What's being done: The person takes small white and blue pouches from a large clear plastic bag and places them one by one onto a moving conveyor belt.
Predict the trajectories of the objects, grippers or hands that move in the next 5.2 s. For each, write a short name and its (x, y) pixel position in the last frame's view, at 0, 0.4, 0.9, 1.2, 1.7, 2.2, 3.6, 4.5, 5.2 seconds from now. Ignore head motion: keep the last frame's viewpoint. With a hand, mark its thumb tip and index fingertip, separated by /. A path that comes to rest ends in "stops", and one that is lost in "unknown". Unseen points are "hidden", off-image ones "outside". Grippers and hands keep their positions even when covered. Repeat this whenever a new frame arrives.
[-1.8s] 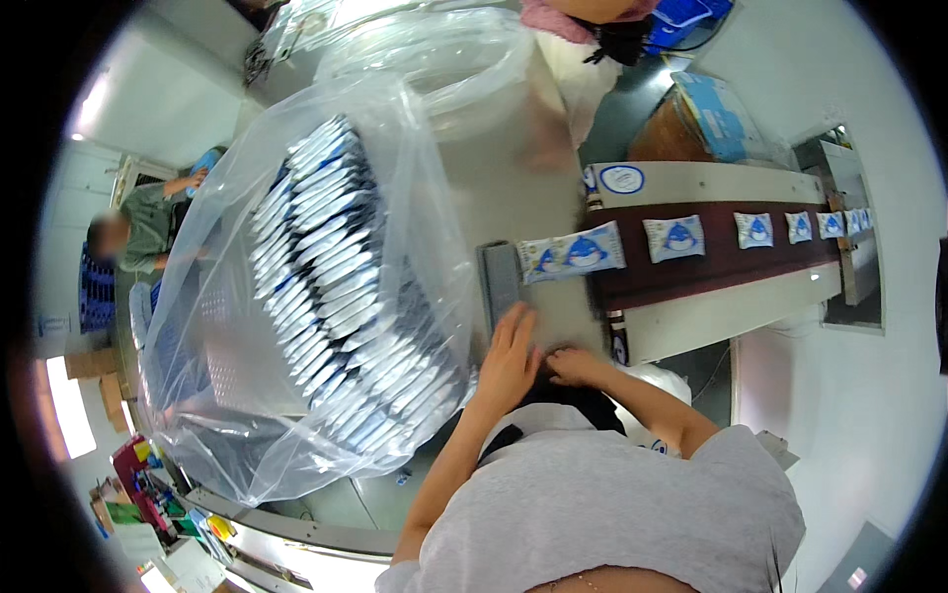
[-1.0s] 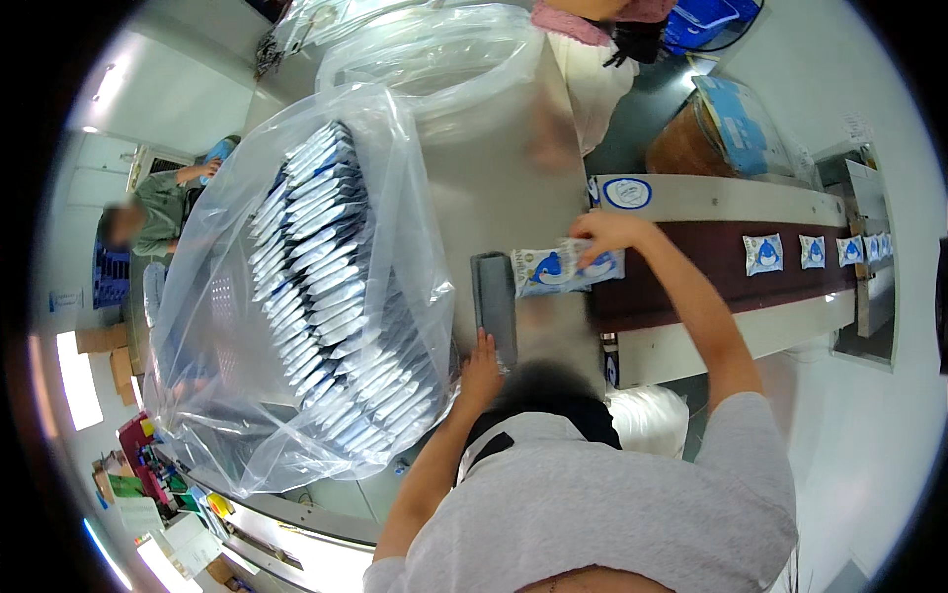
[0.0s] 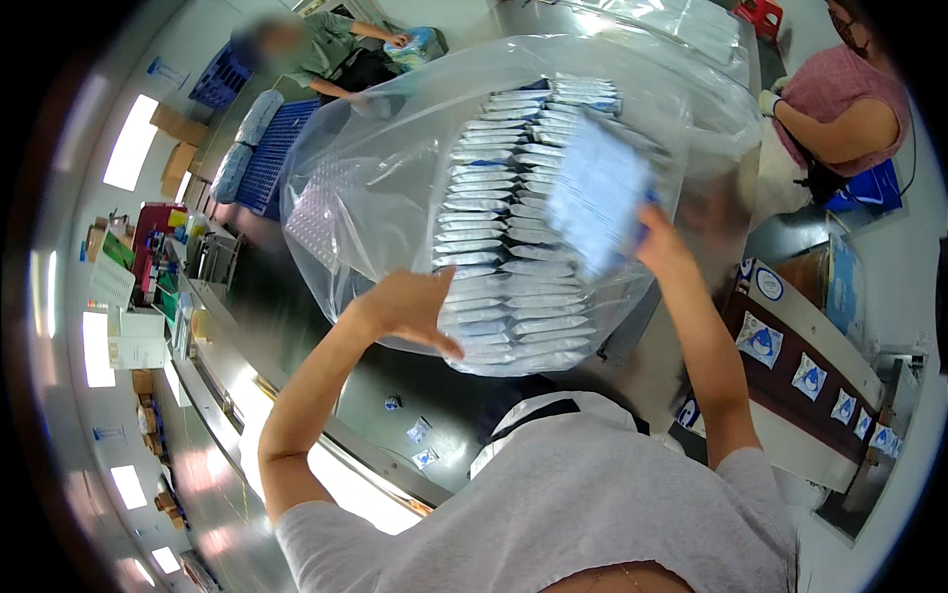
bunch of white and blue pouches: (600, 197) (450, 313) (463, 337) (463, 337) hidden hidden hidden hidden hidden
bunch of white and blue pouches: hidden hidden (696, 304) (696, 304) (696, 304) (696, 304) (702, 231) (457, 287) hidden
left hand: (458, 341)/(444, 283) (430, 407)/(427, 403) (503, 455)/(524, 424) (669, 402)/(678, 391) (596, 367)/(612, 334) (590, 366)/(607, 331) (580, 308)/(587, 300) (621, 417)/(628, 407) (593, 365)/(609, 337)
right hand: (630, 207)/(612, 193) (471, 355)/(459, 296) (469, 357)/(457, 314) (676, 320)/(673, 320) (644, 386)/(647, 386) (808, 370)/(811, 359) (698, 279)/(699, 234) (447, 346)/(434, 287) (632, 390)/(638, 387)

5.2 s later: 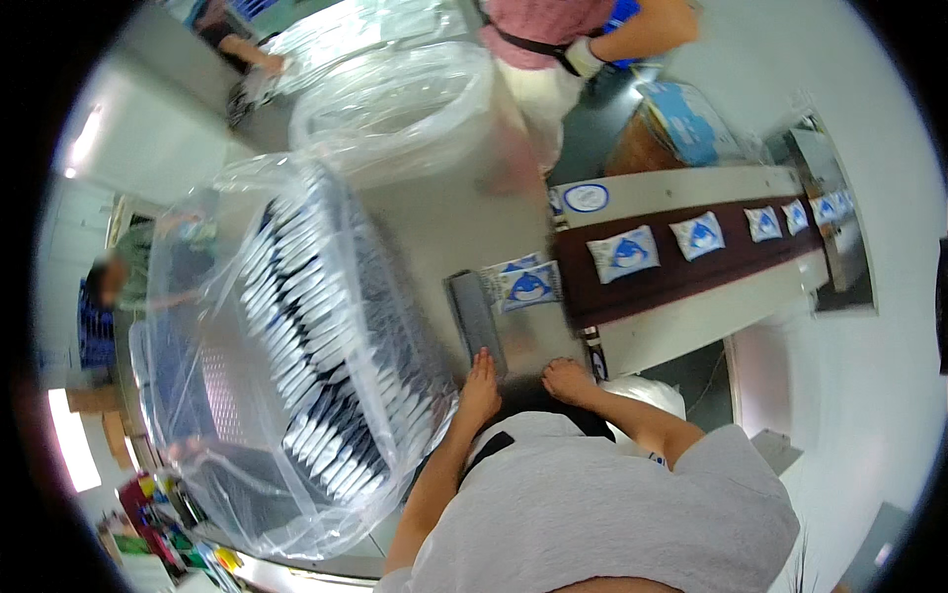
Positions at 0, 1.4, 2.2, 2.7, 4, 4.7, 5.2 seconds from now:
bunch of white and blue pouches: (524, 283) (524, 291) (284, 337) (281, 391) hidden hidden hidden
bunch of white and blue pouches: hidden hidden hidden hidden (524, 282) (524, 282) (523, 319)
left hand: (493, 390)/(487, 357) (495, 390)/(490, 357) (516, 386)/(501, 347) (513, 361)/(507, 336) (487, 389)/(487, 355) (487, 388)/(490, 358) (494, 383)/(493, 356)
right hand: (545, 381)/(550, 373) (532, 303)/(517, 268) (344, 350)/(295, 282) (294, 407)/(267, 357) (556, 347)/(560, 342) (651, 242)/(647, 223) (544, 329)/(527, 293)

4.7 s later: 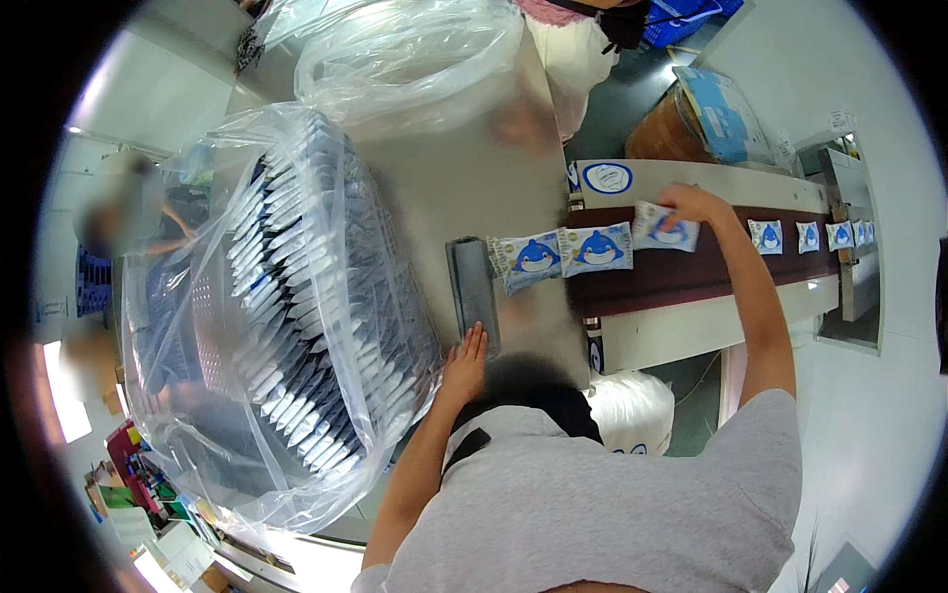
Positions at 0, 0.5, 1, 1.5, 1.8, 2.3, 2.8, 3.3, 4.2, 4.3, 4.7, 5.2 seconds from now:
bunch of white and blue pouches: (529, 259) (521, 298) (472, 262) (248, 296) (232, 310) hidden hidden hidden hidden hidden hidden hidden
bunch of white and blue pouches: hidden hidden hidden hidden hidden (525, 252) (525, 252) (525, 252) (528, 267) (522, 276) (521, 283) (246, 211)
left hand: (475, 363)/(481, 332) (483, 358)/(485, 330) (497, 350)/(495, 321) (512, 339)/(510, 317) (504, 342)/(501, 319) (479, 359)/(484, 325) (469, 364)/(478, 327) (472, 366)/(478, 330) (476, 360)/(480, 331) (477, 357)/(480, 330) (493, 357)/(492, 327) unknown
right hand: (668, 235)/(666, 214) (541, 309)/(529, 269) (492, 294)/(483, 221) (262, 316)/(232, 266) (248, 332)/(227, 288) (548, 361)/(557, 356) (542, 367)/(556, 360) (549, 334)/(549, 331) (534, 277)/(519, 236) (535, 294)/(527, 249) (528, 311)/(542, 251) (269, 223)/(232, 186)

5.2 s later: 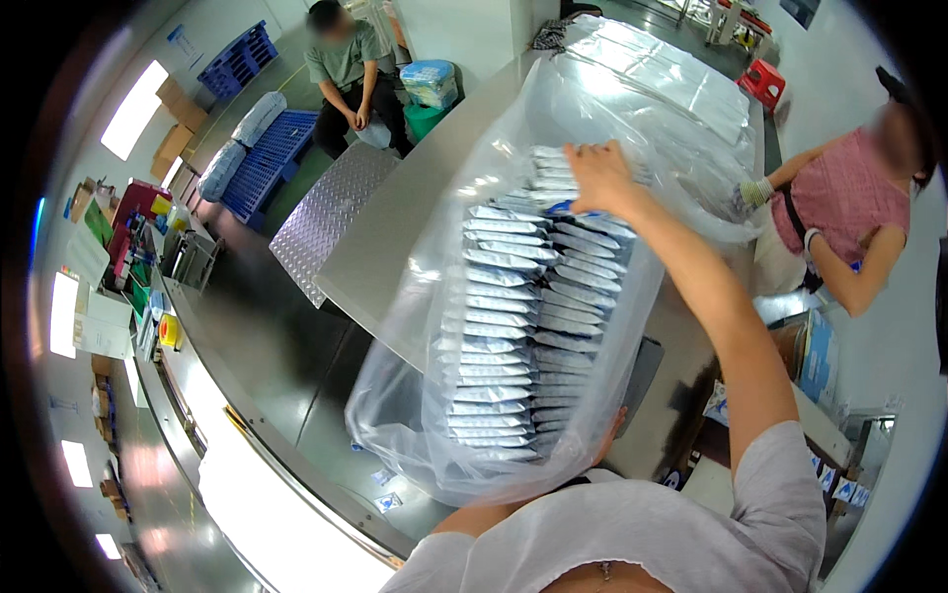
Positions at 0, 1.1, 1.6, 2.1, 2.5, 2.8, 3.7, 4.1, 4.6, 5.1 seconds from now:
large clear plastic bag: (511, 296) (511, 296) (511, 296) (511, 296) (511, 296) (511, 296) (518, 283) (546, 252) (546, 263) (546, 263)
bunch of white and blue pouches: hidden (688, 385) (688, 385) (688, 385) (702, 390) (667, 394) (654, 237) (544, 142) (545, 147) hidden
right hand: (580, 210)/(576, 152) (639, 449)/(643, 449) (619, 467)/(626, 468) (778, 429)/(778, 417) (717, 405)/(717, 381) (661, 419)/(675, 384) (636, 297)/(632, 244) (564, 170)/(566, 123) (566, 165)/(570, 132) (629, 461)/(635, 461)

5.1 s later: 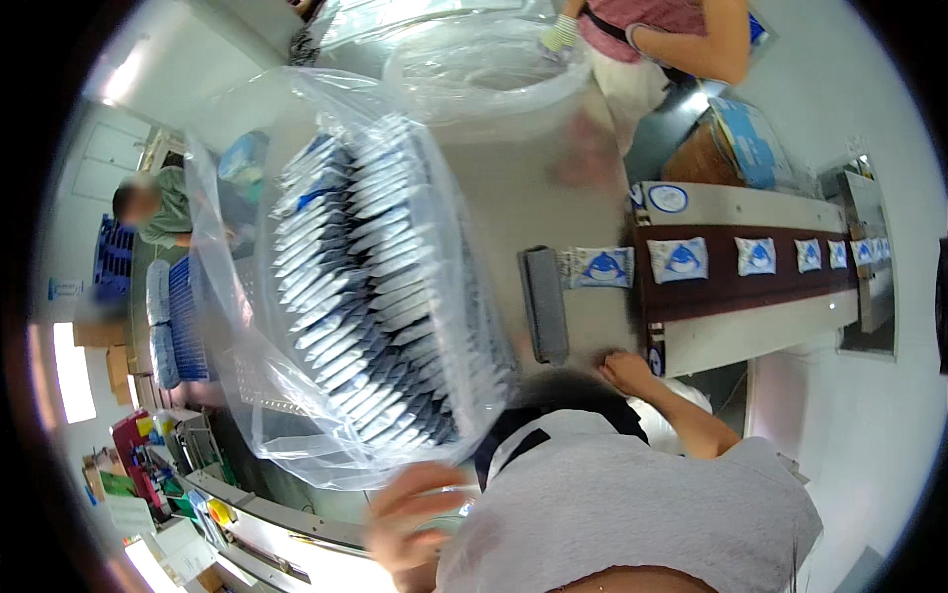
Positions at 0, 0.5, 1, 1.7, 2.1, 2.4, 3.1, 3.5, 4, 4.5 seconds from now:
large clear plastic bag: (353, 289) (353, 289) (353, 289) (353, 289) (353, 289) (367, 300) (375, 302) (368, 289) stops
bunch of white and blue pouches: (597, 267) (597, 267) (597, 267) (597, 330) (618, 301) (412, 329) (443, 394) (448, 400) hidden hidden
left hand: (452, 507)/(456, 475) (553, 368)/(550, 338) (550, 375)/(547, 338) (559, 373)/(558, 342) (482, 373)/(452, 348) (534, 443)/(489, 407) (501, 464)/(481, 463) (593, 470)/(587, 445) (546, 366)/(543, 332) (546, 370)/(544, 331)
right hand: (602, 368)/(610, 364) (626, 349)/(624, 345) (725, 259)/(719, 237) (599, 332)/(602, 307) (617, 331)/(606, 284) (446, 348)/(424, 320) (479, 411)/(447, 368) (461, 386)/(437, 347) (603, 375)/(607, 366) (745, 240)/(739, 229)

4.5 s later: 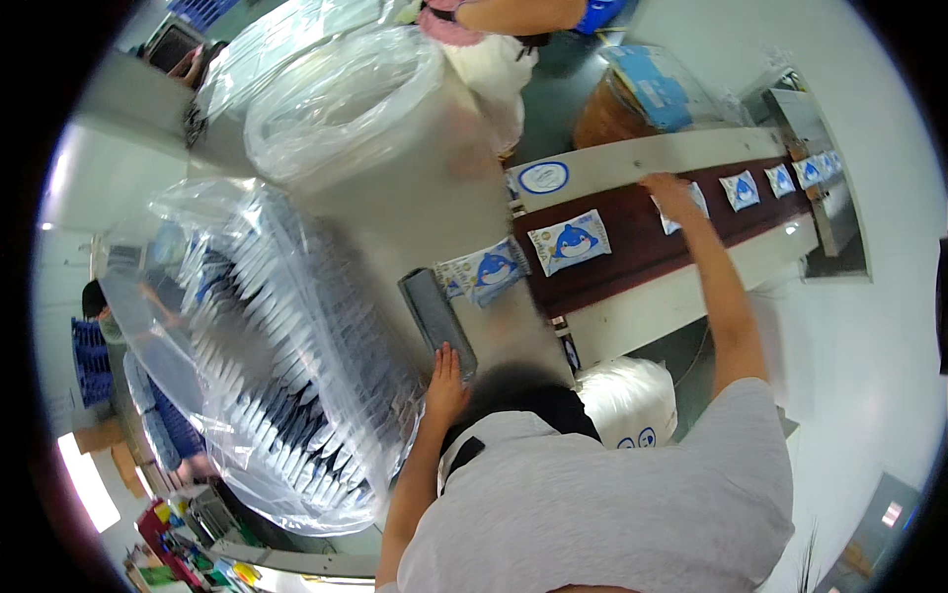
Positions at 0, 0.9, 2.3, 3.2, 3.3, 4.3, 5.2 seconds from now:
bunch of white and blue pouches: (484, 273) (505, 333) (301, 414) hidden hidden hidden hidden
bunch of white and blue pouches: hidden hidden (481, 276) (481, 276) (481, 276) (493, 273) (243, 314)
left hand: (467, 387)/(454, 350) (474, 384)/(458, 351) (486, 375)/(478, 353) unknown
right hand: (651, 196)/(643, 186) (525, 345)/(500, 307) (324, 380)/(312, 347) (519, 352)/(523, 346) (520, 343)/(522, 337) (508, 277)/(494, 254) (299, 309)/(235, 259)

